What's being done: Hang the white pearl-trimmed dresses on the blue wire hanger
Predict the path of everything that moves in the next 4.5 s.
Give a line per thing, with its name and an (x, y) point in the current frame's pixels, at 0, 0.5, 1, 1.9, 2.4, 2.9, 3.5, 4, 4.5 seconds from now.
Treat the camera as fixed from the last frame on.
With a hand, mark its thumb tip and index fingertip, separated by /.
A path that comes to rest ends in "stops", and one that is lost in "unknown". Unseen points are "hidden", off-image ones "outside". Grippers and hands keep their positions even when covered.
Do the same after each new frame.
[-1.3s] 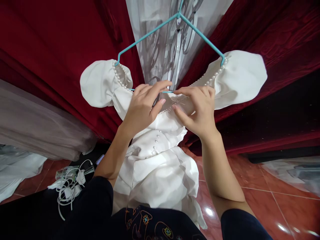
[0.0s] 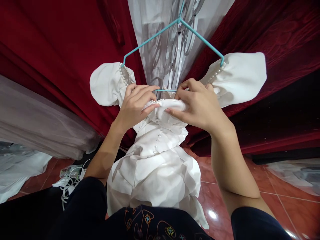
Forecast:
blue wire hanger: (175, 60) (176, 60) (175, 60) (177, 61) (174, 60) (171, 60) (166, 55) (160, 58) (159, 58)
left hand: (161, 104)/(154, 104) (158, 105)/(148, 104) (139, 95)/(132, 92) (114, 80)/(110, 77) (107, 86)/(100, 94) (124, 90)/(121, 95) (124, 73)/(126, 92) (131, 78)/(128, 99) (131, 80)/(125, 100)
right hand: (165, 110)/(175, 103) (174, 99)/(181, 97) (174, 99)/(182, 99) (176, 94)/(182, 99) (172, 96)/(181, 100) (170, 99)/(178, 100) (176, 97)/(180, 102) (207, 80)/(215, 76) (224, 75)/(214, 74)

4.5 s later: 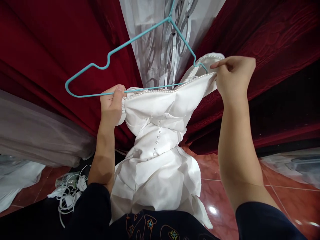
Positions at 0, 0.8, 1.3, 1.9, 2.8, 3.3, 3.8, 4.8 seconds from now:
blue wire hanger: (154, 60) (164, 60) (176, 64) (180, 61) (174, 62) (169, 61) (167, 61) (170, 61)
left hand: (126, 83)/(121, 103) (132, 85)/(127, 104) (103, 104)/(100, 104) (129, 75)/(123, 44) (145, 88)/(144, 91) (142, 86)/(140, 88) (143, 87)/(140, 90) (141, 100)/(141, 98)
right hand: (217, 75)/(208, 74) (176, 97)/(173, 99) (190, 99)/(186, 100) (183, 95)/(181, 97) (200, 109)/(199, 112) unknown

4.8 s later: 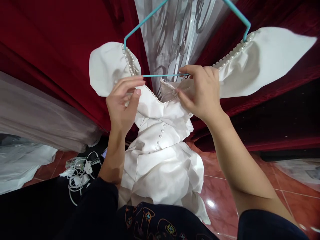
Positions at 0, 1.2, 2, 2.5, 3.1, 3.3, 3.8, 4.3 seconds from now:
blue wire hanger: (182, 39) (191, 37) (186, 37) (190, 36) (196, 34) (197, 35) (201, 36) (197, 38)
right hand: (178, 90)/(176, 74) (185, 88)/(177, 77) (234, 62)/(252, 57) (217, 84)/(217, 61) (207, 80)/(197, 77) (205, 78)/(197, 79) (208, 79)/(198, 81) (204, 79)/(197, 82)

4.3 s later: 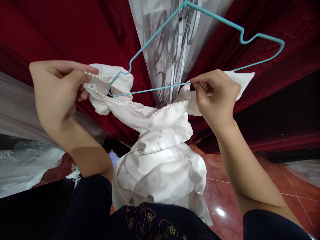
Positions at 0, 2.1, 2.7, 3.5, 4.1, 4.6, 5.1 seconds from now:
white pearl-trimmed dress: (160, 139) (162, 131) (161, 131) (161, 135) stops
blue wire hanger: (187, 50) (177, 44) (178, 45) (180, 50) (183, 50) (176, 49) (176, 51)
left hand: (83, 79)/(97, 64) (135, 50)/(148, 49) (137, 53)/(151, 48) (106, 67)/(108, 65) (119, 87)/(107, 72) (117, 93)/(118, 94) (144, 89)/(155, 87)
right hand: (196, 83)/(190, 86) (251, 24)/(253, 57) (183, 81)/(177, 77) (181, 86)/(176, 85) (185, 88)/(180, 87) (178, 91)/(172, 83) (198, 76)/(204, 56)

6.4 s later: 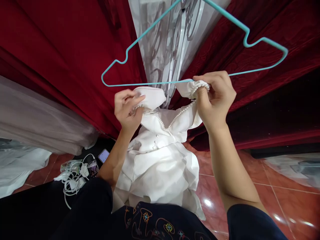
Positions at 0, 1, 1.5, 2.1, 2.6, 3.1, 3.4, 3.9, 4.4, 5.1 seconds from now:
white pearl-trimmed dress: (156, 142) (157, 138) (156, 136) (156, 136) (156, 136) (157, 136) (156, 137) (157, 136) (157, 136) (155, 140)
blue wire hanger: (186, 47) (188, 45) (182, 44) (177, 47) (181, 48) (179, 48) (174, 48) (180, 43) (180, 44) (183, 45)
left hand: (139, 101)/(142, 96) (157, 65)/(174, 64) (157, 88)/(173, 87) (155, 90)/(171, 87) (137, 70)/(132, 49) (88, 76)/(96, 69) (131, 106)/(141, 106) (148, 89)/(163, 83) (144, 89)/(162, 82) (137, 98)/(147, 96)
right hand: (201, 84)/(192, 81) (200, 85)/(190, 81) (256, 86)/(254, 85) (236, 37)/(245, 16) (178, 92)/(172, 84) (179, 87)/(174, 83) (181, 88)/(174, 86) (206, 70)/(216, 50) unknown

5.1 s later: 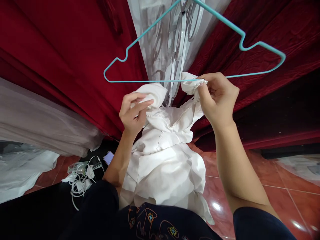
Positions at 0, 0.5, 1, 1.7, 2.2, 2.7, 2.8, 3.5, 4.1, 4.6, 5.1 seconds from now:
blue wire hanger: (185, 45) (187, 47) (190, 44) (184, 45) (181, 45) (177, 47) (179, 47) (184, 46) (182, 44) (181, 45) (177, 46)
left hand: (140, 100)/(150, 97) (101, 26)/(103, 30) (165, 79)/(181, 75) (164, 85)/(181, 85) (162, 86)/(180, 85) (161, 86)/(177, 86) (161, 85)/(177, 82) (100, 66)/(104, 83) (148, 94)/(162, 86) (147, 95)/(161, 86) (144, 92)/(156, 87)

